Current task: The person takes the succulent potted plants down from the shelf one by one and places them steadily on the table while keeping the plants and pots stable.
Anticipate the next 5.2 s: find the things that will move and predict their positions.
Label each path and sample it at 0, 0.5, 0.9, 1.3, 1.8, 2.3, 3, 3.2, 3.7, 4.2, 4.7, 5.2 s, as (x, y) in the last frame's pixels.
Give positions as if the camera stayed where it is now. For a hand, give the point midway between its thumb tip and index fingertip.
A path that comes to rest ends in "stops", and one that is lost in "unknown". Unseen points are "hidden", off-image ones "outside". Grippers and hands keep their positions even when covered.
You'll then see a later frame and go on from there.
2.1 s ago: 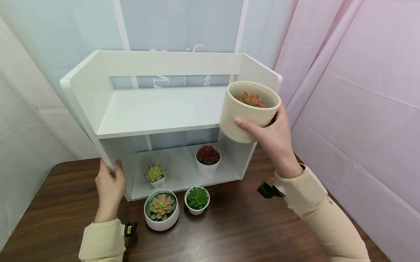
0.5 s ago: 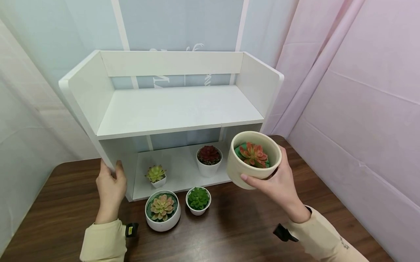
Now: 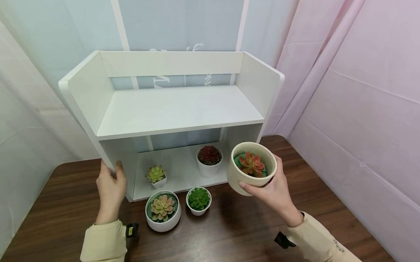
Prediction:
cream pot with orange-red succulent: (251, 168) (250, 175) (249, 181) (247, 186) (245, 190) (243, 192) (242, 192) (242, 192) (244, 193) (244, 193) (244, 194) (241, 197)
right hand: (256, 169) (255, 176) (255, 183) (253, 187) (250, 191) (249, 193) (248, 193) (249, 193) (251, 195) (251, 197) (252, 197) (255, 192)

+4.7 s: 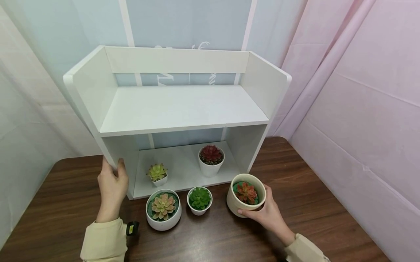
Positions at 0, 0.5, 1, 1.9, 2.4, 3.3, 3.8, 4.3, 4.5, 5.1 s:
right hand: (253, 199) (257, 193) (251, 186) (215, 166) (190, 159) (170, 171) (168, 175) (164, 175) stops

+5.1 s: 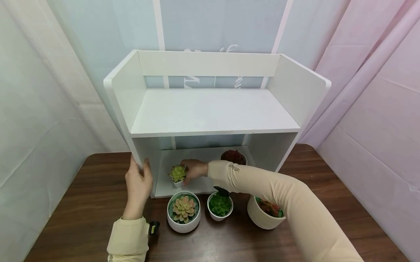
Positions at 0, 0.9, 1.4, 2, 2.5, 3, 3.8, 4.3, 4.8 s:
small white pot with yellow-green succulent: (178, 175) (181, 177) (186, 176) (189, 196) (196, 212) (203, 225) (203, 249) (202, 246) (200, 244)
right hand: (182, 178) (185, 181) (190, 180) (194, 202) (200, 218) (206, 231) (207, 255) (207, 252) (204, 250)

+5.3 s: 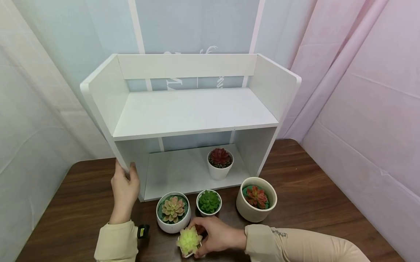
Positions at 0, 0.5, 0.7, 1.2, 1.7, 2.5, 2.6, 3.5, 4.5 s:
right hand: (194, 247) (196, 247) (198, 247) (205, 234) (215, 197) (228, 155) (227, 155) (223, 160) (223, 161)

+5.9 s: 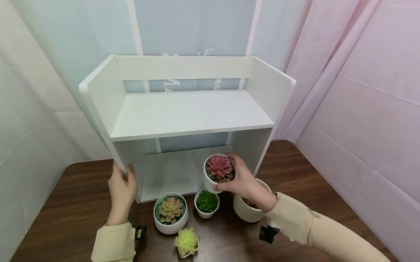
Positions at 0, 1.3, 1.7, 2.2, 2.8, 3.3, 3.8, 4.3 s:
white pot with burgundy succulent: (219, 172) (224, 212) (224, 221) (224, 226) stops
right hand: (224, 171) (225, 216) (226, 225) stops

